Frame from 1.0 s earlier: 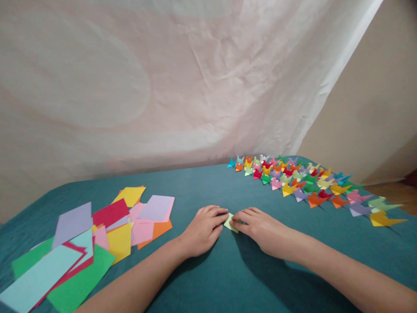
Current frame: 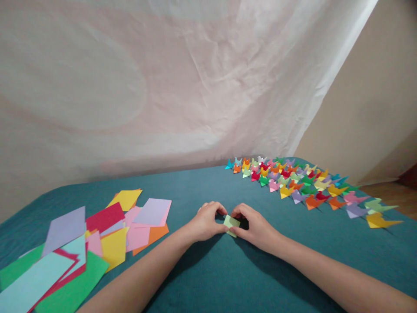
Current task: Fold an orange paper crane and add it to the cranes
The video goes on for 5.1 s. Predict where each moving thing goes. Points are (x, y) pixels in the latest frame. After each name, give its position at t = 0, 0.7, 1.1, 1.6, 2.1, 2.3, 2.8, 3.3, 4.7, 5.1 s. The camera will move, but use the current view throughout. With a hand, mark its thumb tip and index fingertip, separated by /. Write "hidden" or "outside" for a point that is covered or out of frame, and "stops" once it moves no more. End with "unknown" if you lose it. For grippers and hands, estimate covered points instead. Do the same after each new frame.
light green folded origami paper: (231, 225) (235, 218) (234, 218) (224, 215) (220, 217) stops
left hand: (227, 229)/(227, 217) (233, 217)/(234, 216) (232, 214)/(232, 218) (220, 210)/(221, 213) (214, 212)/(215, 209) stops
right hand: (233, 228)/(233, 221) (234, 220)/(234, 216) (233, 220)/(233, 219) (234, 215)/(228, 207) (228, 225)/(216, 218) (228, 225)/(216, 217) (230, 224)/(216, 218) (234, 222)/(217, 217) (233, 223)/(217, 222) (239, 225)/(219, 225)

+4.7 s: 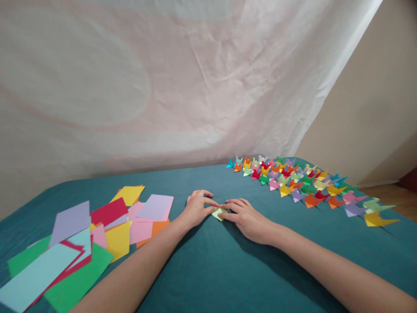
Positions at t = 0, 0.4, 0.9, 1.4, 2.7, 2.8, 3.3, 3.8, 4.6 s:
light green folded origami paper: (219, 214) (220, 213) (220, 214) (219, 214) (219, 212) (221, 211) (227, 212) stops
right hand: (233, 218)/(218, 217) (239, 221)/(220, 221) (247, 221)/(222, 225) (239, 217)/(222, 215) (232, 219)/(226, 209) (232, 219)/(228, 207) (235, 213)/(233, 211) (237, 212)/(237, 208) (237, 209)/(237, 210)

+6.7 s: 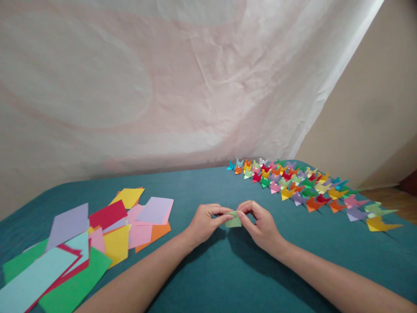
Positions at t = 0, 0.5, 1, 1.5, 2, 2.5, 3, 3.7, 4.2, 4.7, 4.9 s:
light green folded origami paper: (233, 219) (233, 221) (231, 217) (234, 219) (235, 218) (234, 217) (231, 213) (233, 215) (237, 211) (238, 218) (237, 221)
left hand: (232, 217)/(235, 214) (232, 217)/(234, 219) (230, 213)/(230, 219) (232, 214)/(230, 220) (232, 215)/(227, 223) (232, 214)/(226, 222) (229, 209)/(223, 217) (233, 210)/(225, 221) (237, 215)/(236, 215) (234, 215)/(232, 222) (235, 216)/(233, 224)
right hand: (241, 213)/(241, 217) (240, 214)/(241, 218) (233, 220)/(238, 225) (234, 219)/(239, 227) (233, 218)/(236, 226) (233, 217)/(235, 225) (235, 213)/(239, 222) (236, 222)/(231, 218) (238, 213)/(237, 215) (237, 214)/(236, 219) (237, 213)/(235, 218)

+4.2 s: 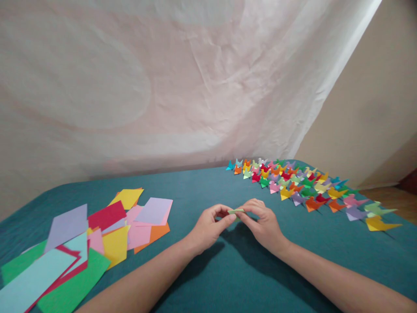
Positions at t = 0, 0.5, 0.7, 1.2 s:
light green folded origami paper: (236, 211) (236, 218) (236, 221) (235, 217)
left hand: (236, 216)/(235, 215) (233, 215)/(231, 222) (234, 216)/(232, 224) (231, 214)/(229, 220)

